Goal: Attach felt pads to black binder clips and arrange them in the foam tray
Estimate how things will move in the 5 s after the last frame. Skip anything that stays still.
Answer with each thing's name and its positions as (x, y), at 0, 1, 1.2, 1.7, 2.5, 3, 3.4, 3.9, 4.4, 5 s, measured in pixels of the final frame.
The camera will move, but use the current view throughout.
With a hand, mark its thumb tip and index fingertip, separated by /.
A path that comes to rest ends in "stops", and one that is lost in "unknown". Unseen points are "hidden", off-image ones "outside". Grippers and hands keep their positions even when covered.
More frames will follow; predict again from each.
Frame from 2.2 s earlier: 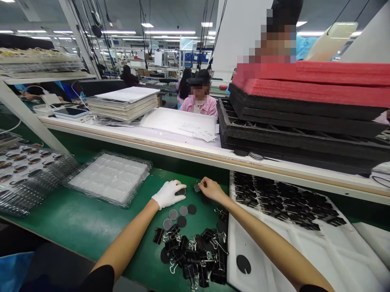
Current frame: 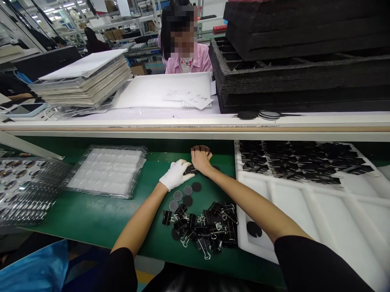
round black and gold watch case: (190, 170) (191, 168) (186, 169) (184, 167) (188, 171) (188, 170) (185, 170) (187, 169) (202, 164) (389, 170)
black binder clip: hidden hidden (182, 171) (180, 169) (185, 171) (184, 171) (182, 170) (184, 169) (195, 167) (370, 168)
black binder clip: hidden (210, 185) (200, 173) (195, 169) (195, 170) (194, 169) (189, 168) (190, 167) (207, 161) outside
left hand: (193, 175)/(190, 166) (192, 174)/(192, 161) (189, 171)/(184, 166) (186, 172)/(184, 161) (191, 176)/(188, 160) (190, 175)/(189, 161) (179, 162)/(180, 166) (179, 167)/(181, 159) (174, 157)/(180, 161) (181, 160)/(181, 161)
right hand: (192, 150)/(192, 150) (213, 181)/(206, 185) (203, 169)/(195, 172) (195, 150)/(194, 146) (195, 149)/(195, 149) (195, 147)/(194, 147) (190, 171)/(189, 166) (189, 171)/(188, 167) (205, 166)/(202, 163) outside/(385, 163)

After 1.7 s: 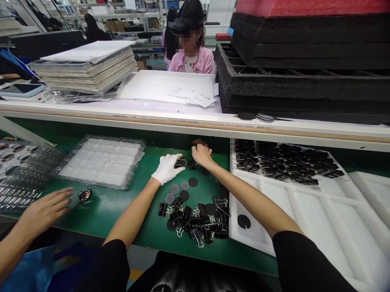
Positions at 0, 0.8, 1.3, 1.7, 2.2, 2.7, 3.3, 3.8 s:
round black and gold watch case: (182, 163) (186, 166) (186, 166) (183, 165) (184, 164) (201, 159) (357, 175) (344, 176)
black binder clip: (178, 164) (183, 166) (182, 166) (180, 165) (182, 164) (195, 162) (343, 172) (330, 174)
black binder clip: (193, 165) (192, 166) (191, 166) (187, 164) (188, 163) (206, 157) (368, 178) (352, 180)
left hand: (183, 168)/(182, 156) (188, 171)/(187, 157) (187, 171)/(187, 157) (178, 157)/(178, 162) (177, 162)/(179, 155) (174, 151)/(179, 157) (180, 155)/(180, 157) (180, 156)/(179, 157)
right hand: (195, 146)/(193, 143) (194, 146)/(193, 146) (194, 144)/(193, 145) (188, 167)/(187, 162) (187, 166)/(186, 163) (204, 162)/(201, 158) (360, 175)/(355, 169) (344, 178)/(339, 172)

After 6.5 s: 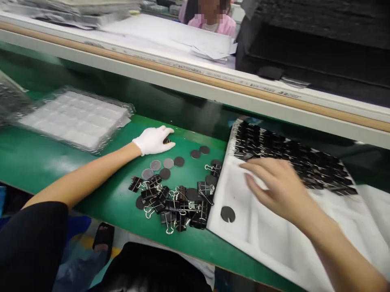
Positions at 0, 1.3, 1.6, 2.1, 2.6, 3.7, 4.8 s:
round black and gold watch case: (166, 140) (179, 141) (179, 141) (185, 146) stops
black binder clip: (215, 170) (213, 171) (203, 167) (203, 167) (203, 167) (187, 152) (190, 150)
left hand: (173, 145)/(172, 132) (183, 147)/(189, 131) (183, 148)/(189, 131) (187, 153)/(194, 131) (188, 155)/(194, 134) (190, 164)/(181, 157) (189, 162)/(187, 154)
right hand: (239, 177)/(234, 171) (223, 170)/(217, 169) (214, 155)/(212, 156) (195, 149)/(189, 150) (201, 154)/(196, 153) (189, 156)/(193, 149) (185, 157)/(187, 147)

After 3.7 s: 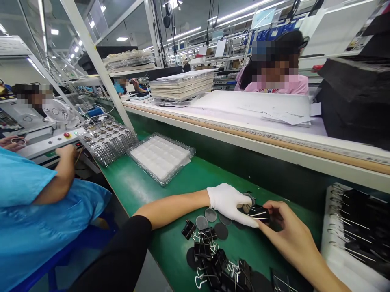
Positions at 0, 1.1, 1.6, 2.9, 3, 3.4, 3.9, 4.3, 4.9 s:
round black and gold watch case: (247, 203) (249, 203) (250, 203) (248, 199) (248, 200) (248, 199) (243, 200) (231, 195) (228, 195)
round gray felt pad: (249, 199) (249, 197) (248, 196) (248, 197) (248, 198) (246, 198) (242, 198) (230, 194) (228, 194)
black binder clip: (259, 213) (263, 212) (269, 215) (226, 190) stops
left hand: (257, 228)/(243, 212) (255, 223)/(250, 210) (259, 223)/(257, 212) (231, 187)/(211, 184) (231, 182)/(210, 180) (236, 159)/(224, 162) (237, 171)/(231, 166) (230, 166)/(227, 166) (233, 166)/(228, 169)
right hand: (257, 216)/(263, 208) (251, 215)/(252, 202) (251, 215)/(251, 200) (245, 204)/(248, 192) (245, 204)/(247, 193) (244, 206)/(246, 192) (241, 205)/(241, 195) (225, 201)/(229, 191) (224, 199)/(227, 189)

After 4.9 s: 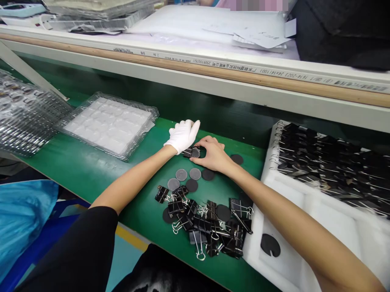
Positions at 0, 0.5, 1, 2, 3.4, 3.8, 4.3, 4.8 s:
round black and gold watch case: (195, 153) (195, 154) (196, 151) (200, 148) (207, 142) (204, 144) (201, 143) (205, 142)
black binder clip: (187, 152) (187, 152) (190, 149) (193, 149) (203, 144) (201, 146) (201, 143) (205, 144)
black binder clip: hidden (212, 204) (214, 150) (213, 152) (214, 141) (208, 144) (206, 143) (209, 142)
left hand: (198, 123)/(193, 127) (191, 116)/(198, 127) (195, 160)/(194, 144) (202, 155)/(198, 147) (200, 135)/(198, 136) (194, 136)/(195, 128) (191, 135)/(192, 127) (193, 128)/(196, 130)
right hand: (191, 159)/(193, 148) (214, 212)/(208, 212) (215, 145)/(220, 152) (209, 123)/(210, 127) (211, 145)/(210, 138) (210, 147)/(209, 145) (207, 148)/(206, 141) (211, 146)/(209, 141)

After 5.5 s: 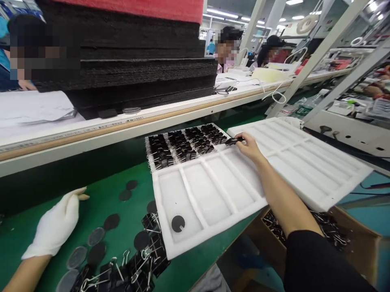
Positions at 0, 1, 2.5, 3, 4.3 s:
round black and gold watch case: hidden hidden outside (80, 231) (110, 203)
black binder clip: (239, 140) (234, 145) hidden hidden hidden
round dark felt pad: hidden hidden hidden (174, 232) (113, 198)
left hand: (77, 198)/(84, 191) (79, 198)/(86, 192) outside (88, 236)/(76, 217) (116, 208)/(111, 183)
right hand: (236, 141)/(232, 139) (227, 146)/(223, 140) unknown

